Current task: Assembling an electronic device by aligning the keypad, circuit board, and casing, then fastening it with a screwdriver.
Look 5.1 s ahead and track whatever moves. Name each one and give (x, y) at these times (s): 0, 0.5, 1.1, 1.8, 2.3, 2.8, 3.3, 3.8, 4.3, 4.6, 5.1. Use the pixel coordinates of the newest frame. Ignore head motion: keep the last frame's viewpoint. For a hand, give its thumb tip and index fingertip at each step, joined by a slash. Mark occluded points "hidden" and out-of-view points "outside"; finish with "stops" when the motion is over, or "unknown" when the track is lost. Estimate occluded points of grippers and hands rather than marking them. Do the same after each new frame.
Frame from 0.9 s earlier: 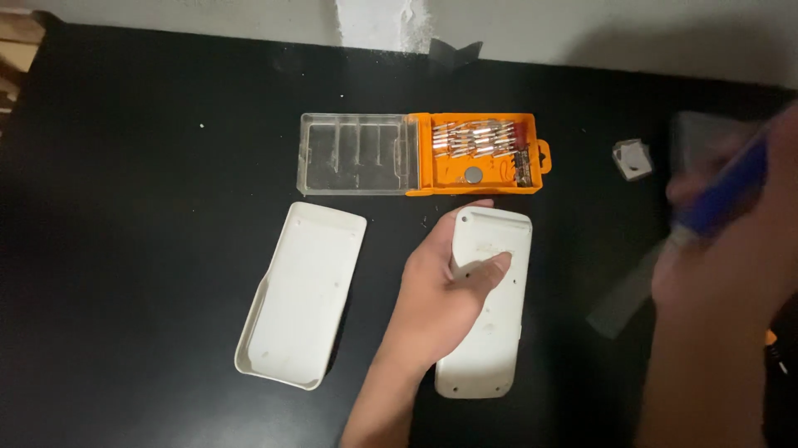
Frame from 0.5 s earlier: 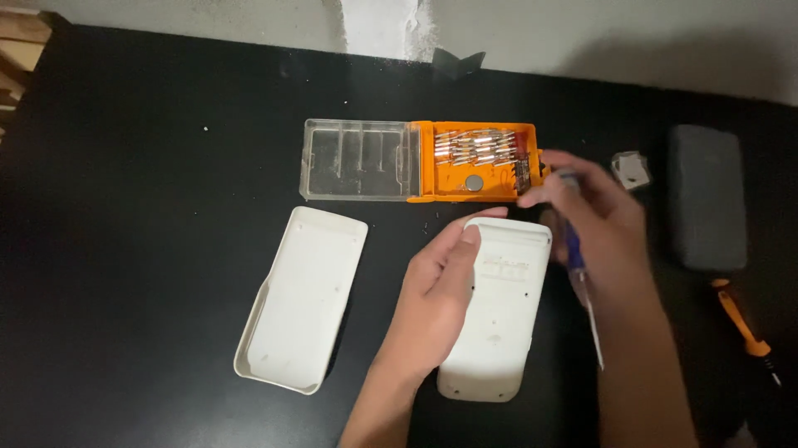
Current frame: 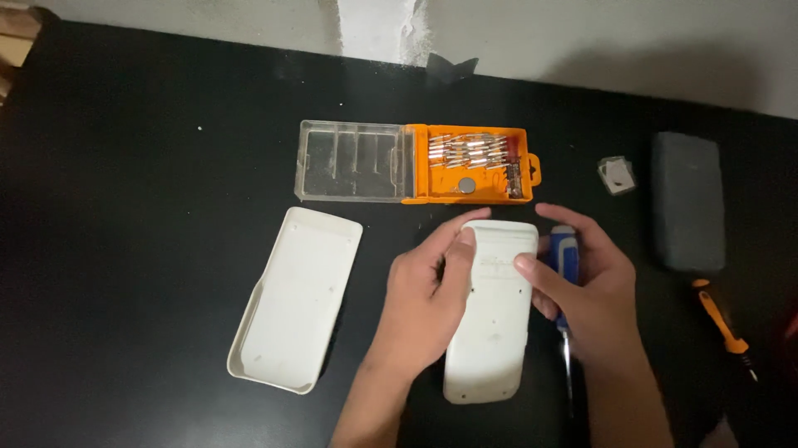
white calculator body: (490, 312) (507, 298) (503, 293) stops
left hand: (464, 235)/(489, 214) (402, 232)/(409, 211) (415, 235)/(417, 230) (477, 270)/(484, 265) (483, 269)/(488, 263) (481, 267)/(483, 263) (471, 264)/(484, 259) (470, 270)/(482, 266) (471, 271)/(484, 263) stops
right hand: (519, 262)/(538, 212) (533, 246)/(557, 203) (531, 242)/(554, 201) (525, 242)/(549, 203) stops

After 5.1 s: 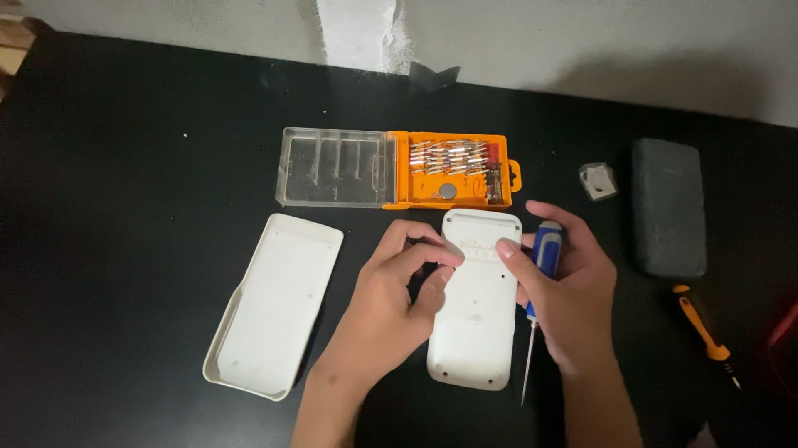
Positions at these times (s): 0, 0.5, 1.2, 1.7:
blue-handled screwdriver: (536, 299) (543, 298) (570, 292) (569, 250)
left hand: (446, 274)/(461, 264) (472, 283)/(433, 199) (495, 294)/(491, 262) (495, 292)/(491, 268)
right hand: (501, 248)/(526, 207) (511, 247)/(535, 207) (613, 213)/(589, 201) (646, 217)/(618, 228)

